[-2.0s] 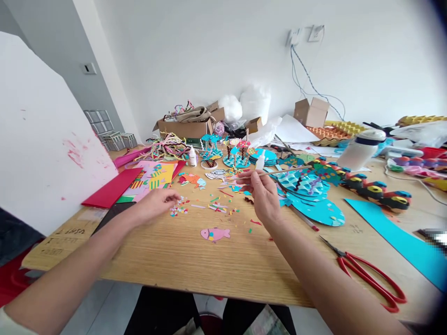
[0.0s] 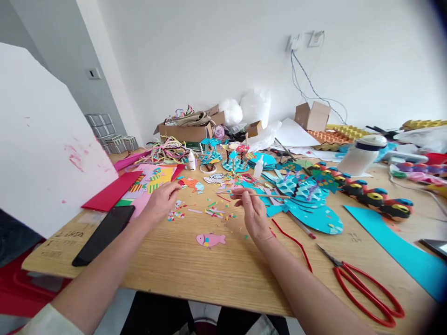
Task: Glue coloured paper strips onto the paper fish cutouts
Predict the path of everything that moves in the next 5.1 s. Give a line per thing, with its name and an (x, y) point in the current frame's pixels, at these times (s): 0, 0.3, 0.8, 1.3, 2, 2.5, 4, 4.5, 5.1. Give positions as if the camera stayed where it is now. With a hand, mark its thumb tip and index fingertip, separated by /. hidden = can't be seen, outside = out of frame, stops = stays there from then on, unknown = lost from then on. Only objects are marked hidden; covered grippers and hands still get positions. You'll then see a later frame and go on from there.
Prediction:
thin wooden stick: (256, 195) (259, 195) (256, 195) (255, 195) (255, 195) (254, 195) (215, 218) (209, 217) (223, 217)
small yellow paper piece: hidden hidden hidden hidden hidden hidden (196, 203) (193, 201) (177, 229)
left hand: (176, 192)/(181, 192) (164, 209)/(167, 213) (167, 216)/(169, 221) (163, 209)/(165, 214) (165, 207)/(167, 209) (166, 208)/(169, 209) (199, 208)/(195, 206) (193, 204)/(190, 207) (182, 217)/(180, 220)
right hand: (245, 192)/(234, 193) (246, 191)/(235, 192) (243, 192)/(233, 194) (242, 192)/(233, 194) (242, 192)/(233, 194) (241, 193)/(232, 194) (199, 205)/(197, 210) (196, 202)/(193, 207) (208, 201)/(204, 206)

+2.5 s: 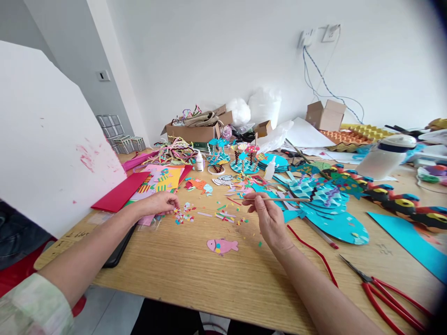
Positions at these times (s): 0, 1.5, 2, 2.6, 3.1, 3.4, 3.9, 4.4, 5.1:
thin wooden stick: (271, 199) (228, 223) (221, 221) (237, 222) (244, 226) (252, 227) (253, 226) (254, 227) (238, 233)
small yellow paper piece: hidden (207, 206) (203, 203) (187, 232) stops
left hand: (174, 210)/(178, 211) (212, 211)/(206, 209) (205, 207)/(202, 211) (193, 220)/(190, 223) (181, 220)/(182, 224) (184, 214)/(187, 220) (189, 217)/(189, 222) (190, 215)/(190, 223) (214, 216)/(212, 220)
right hand: (257, 197)/(245, 197) (211, 208)/(209, 213) (207, 204)/(205, 210) (220, 204)/(216, 209) (229, 210)/(224, 213) (234, 208)/(230, 211) (235, 208)/(231, 211) (236, 208)/(232, 211) (223, 216)/(218, 220)

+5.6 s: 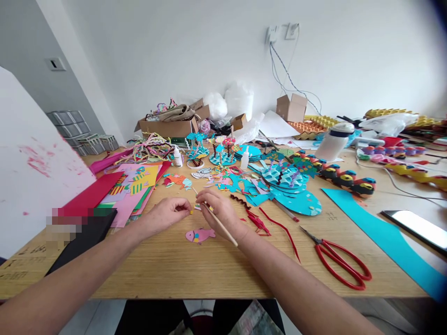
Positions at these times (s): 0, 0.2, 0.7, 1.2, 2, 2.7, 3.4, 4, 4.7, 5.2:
thin wooden stick: (217, 220) (219, 188) (219, 190) (219, 188) (223, 183) (200, 201) (198, 203) (200, 202) stops
small yellow paper piece: (191, 211) (191, 224) (195, 232) stops
left hand: (188, 213)/(189, 216) (188, 223)/(187, 227) (191, 229)/(191, 234) (191, 229)/(191, 235) (193, 228)/(193, 235) (183, 240)/(192, 242) stops
right hand: (202, 205)/(195, 206) (206, 196)/(204, 197) (209, 195)/(208, 198) (210, 193)/(210, 198) (210, 194)/(211, 199) (194, 213)/(195, 220) stops

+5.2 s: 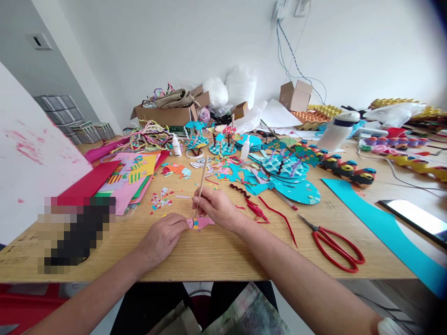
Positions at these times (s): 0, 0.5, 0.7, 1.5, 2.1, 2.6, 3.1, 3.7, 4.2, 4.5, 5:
thin wooden stick: (201, 188) (196, 191) (198, 190) (228, 172) (225, 174) stops
small teal paper piece: hidden hidden hidden hidden hidden hidden (155, 203) (194, 214) (201, 217) stops
left hand: (181, 227)/(192, 229) (182, 227)/(192, 229) (181, 227)/(191, 229) (151, 195)/(155, 194) (151, 207)/(153, 210) (150, 206)/(152, 208) (151, 204)/(150, 207) (191, 213)/(194, 215) (200, 216)/(201, 218) stops
right hand: (193, 200)/(195, 207) (192, 203)/(194, 210) (192, 201)/(194, 209) (213, 177)/(210, 183) (213, 179)/(210, 186) (213, 180)/(210, 186) (212, 180)/(209, 186) (214, 178)/(209, 183) (215, 178)/(212, 184) stops

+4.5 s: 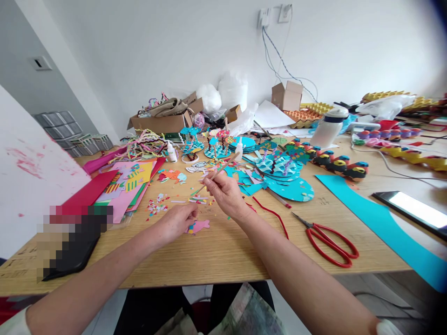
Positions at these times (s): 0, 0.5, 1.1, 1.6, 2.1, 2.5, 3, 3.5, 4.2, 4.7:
thin wooden stick: (212, 179) (212, 177) (213, 178) (195, 192) (196, 192) (196, 191) (193, 194) (193, 193) (191, 195) (208, 180)
left hand: (193, 219)/(193, 222) (193, 219)/(194, 223) (184, 214)/(188, 219) (181, 229)/(186, 232) (180, 230)/(186, 233) (180, 229)/(186, 232) (179, 229)/(186, 233) (180, 229)/(186, 233) (180, 229)/(185, 233) (177, 224)/(182, 225)
right hand: (205, 181)/(204, 187) (205, 181)/(204, 188) (205, 180)/(206, 190) (190, 200)/(194, 208) (190, 200)/(195, 207) (189, 201)/(193, 208) (188, 202)/(191, 208) (188, 203)/(191, 208) (187, 205)/(191, 212) (201, 186)/(203, 195)

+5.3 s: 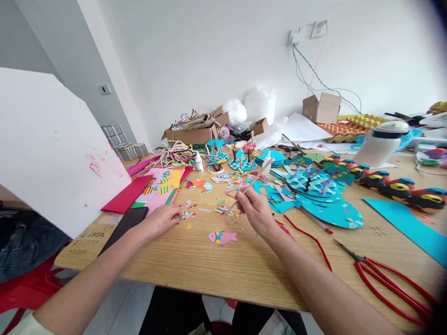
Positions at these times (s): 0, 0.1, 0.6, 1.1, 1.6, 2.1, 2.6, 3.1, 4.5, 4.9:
thin wooden stick: (248, 188) (248, 187) (248, 188) (249, 186) (248, 187) (230, 208) (231, 223) (232, 228) (229, 233) (228, 233)
small red paper piece: hidden hidden hidden (195, 210) (192, 205) (217, 210) (224, 227) (224, 232) hidden hidden
left hand: (176, 219)/(180, 223) (176, 219)/(181, 222) (183, 209)/(187, 212) (189, 215)/(192, 216) (192, 209)/(190, 208) (218, 211)/(214, 208) (226, 228)/(223, 224) (227, 235)/(223, 230) (208, 236)/(212, 243) (208, 236)/(212, 243)
right hand: (237, 193)/(237, 202) (238, 193)/(238, 202) (237, 193)/(238, 204) (238, 193)/(240, 204) (238, 193)/(239, 204) (222, 210)/(223, 212) (221, 223)/(227, 229) (225, 231)/(227, 234) (226, 237)/(226, 243) (225, 238)/(225, 238)

